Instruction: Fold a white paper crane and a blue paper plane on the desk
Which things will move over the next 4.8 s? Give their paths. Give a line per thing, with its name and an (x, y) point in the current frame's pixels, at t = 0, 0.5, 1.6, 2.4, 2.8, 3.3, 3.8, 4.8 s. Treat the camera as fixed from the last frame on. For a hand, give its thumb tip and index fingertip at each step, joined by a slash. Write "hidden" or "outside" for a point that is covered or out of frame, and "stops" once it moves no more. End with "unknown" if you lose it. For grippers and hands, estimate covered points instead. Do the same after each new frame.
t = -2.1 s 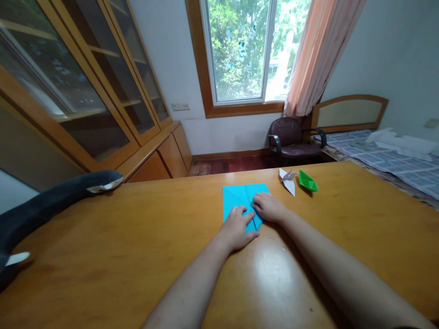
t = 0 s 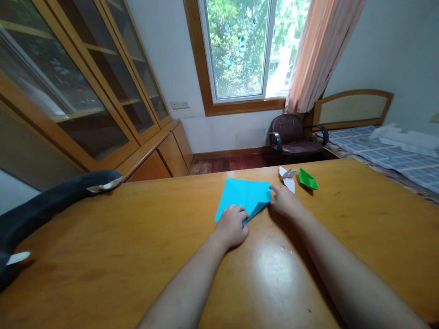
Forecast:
blue paper sheet: (243, 198) (226, 195) (220, 196) stops
left hand: (245, 226)/(250, 222) (236, 200)/(232, 195) (221, 206)/(213, 190) (233, 210)/(228, 198) stops
right hand: (271, 198)/(268, 189) (247, 209)/(241, 193) (242, 219)/(231, 214) (241, 220)/(237, 219) (237, 210)/(234, 208) (230, 196)/(230, 193) unknown

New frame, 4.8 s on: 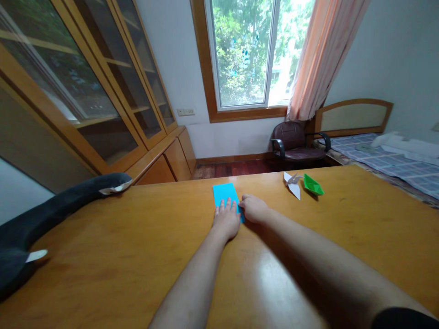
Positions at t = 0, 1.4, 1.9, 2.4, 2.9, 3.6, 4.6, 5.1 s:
blue paper sheet: (227, 202) (227, 202) (227, 202) (228, 204) (228, 203) (241, 201) (236, 200) (240, 204)
right hand: (242, 210)/(241, 211) (247, 223)/(245, 226) (246, 222)/(238, 219) (246, 223)/(237, 220) (246, 223)/(238, 221) (255, 213)/(246, 193) (259, 216)/(241, 201) (264, 213)/(259, 217)

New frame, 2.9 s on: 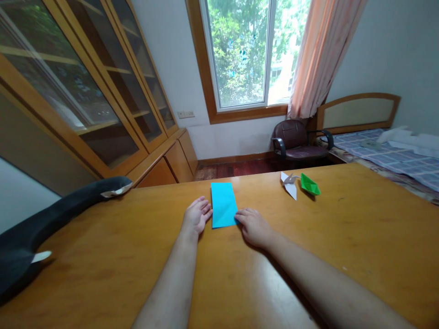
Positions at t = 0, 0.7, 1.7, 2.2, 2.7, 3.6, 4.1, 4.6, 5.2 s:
blue paper sheet: (224, 205) (236, 203) (231, 202) (236, 205) (245, 205) stops
left hand: (206, 202)/(205, 197) (234, 221)/(238, 218) (251, 233)/(249, 214) (242, 222)/(243, 215) (245, 225)/(250, 216) (246, 223)/(249, 213) (251, 224)/(251, 221) (261, 242)/(254, 220) (264, 236)/(255, 215)
right hand: (242, 224)/(234, 222) (251, 215)/(241, 195) (254, 218)/(235, 203) (260, 214)/(254, 219) (269, 229)/(255, 231) (254, 213)/(256, 217) (253, 213)/(255, 214) (252, 211)/(252, 211) (254, 210)/(250, 209)

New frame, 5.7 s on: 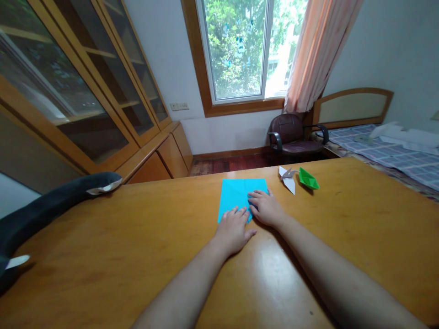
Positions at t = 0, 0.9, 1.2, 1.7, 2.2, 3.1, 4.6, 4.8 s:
left hand: (255, 231)/(251, 213) (247, 225)/(253, 216) (248, 226)/(255, 219) (248, 226)/(255, 219) (249, 226)/(255, 221) (248, 229)/(255, 227) (247, 230)/(254, 217) (247, 229)/(254, 217)

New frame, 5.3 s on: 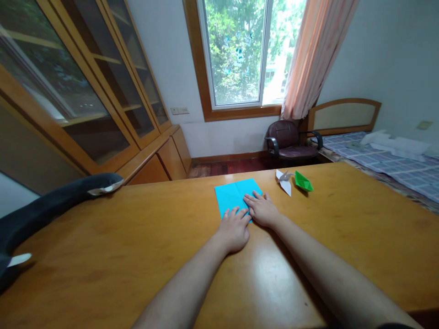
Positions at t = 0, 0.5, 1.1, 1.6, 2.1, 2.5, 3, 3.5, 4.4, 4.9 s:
left hand: (247, 229)/(253, 217) (247, 230)/(253, 217) (246, 230)/(253, 217) (247, 230)/(252, 219) (247, 229)/(253, 218) (246, 229)/(253, 217) (246, 229)/(252, 218) (246, 228)/(252, 219) (246, 229)/(252, 218) (237, 227)/(240, 213)
right hand: (248, 208)/(243, 199) (249, 208)/(243, 198) (248, 208)/(243, 198) (254, 201)/(255, 188) (253, 210)/(254, 191) (253, 213)/(254, 206) (251, 222)/(253, 202) (256, 217)/(251, 219) (257, 204)/(256, 196) (250, 213)/(247, 202)

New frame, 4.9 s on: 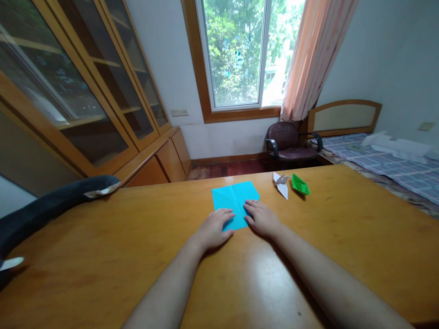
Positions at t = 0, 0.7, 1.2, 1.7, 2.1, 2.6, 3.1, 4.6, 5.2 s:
left hand: (232, 232)/(236, 217) (222, 225)/(225, 208) (238, 233)/(233, 210) (237, 232)/(238, 217) (242, 230)/(235, 210) (241, 228)/(235, 208) (226, 229)/(233, 220) (229, 222)/(230, 216) (233, 218)/(237, 215)

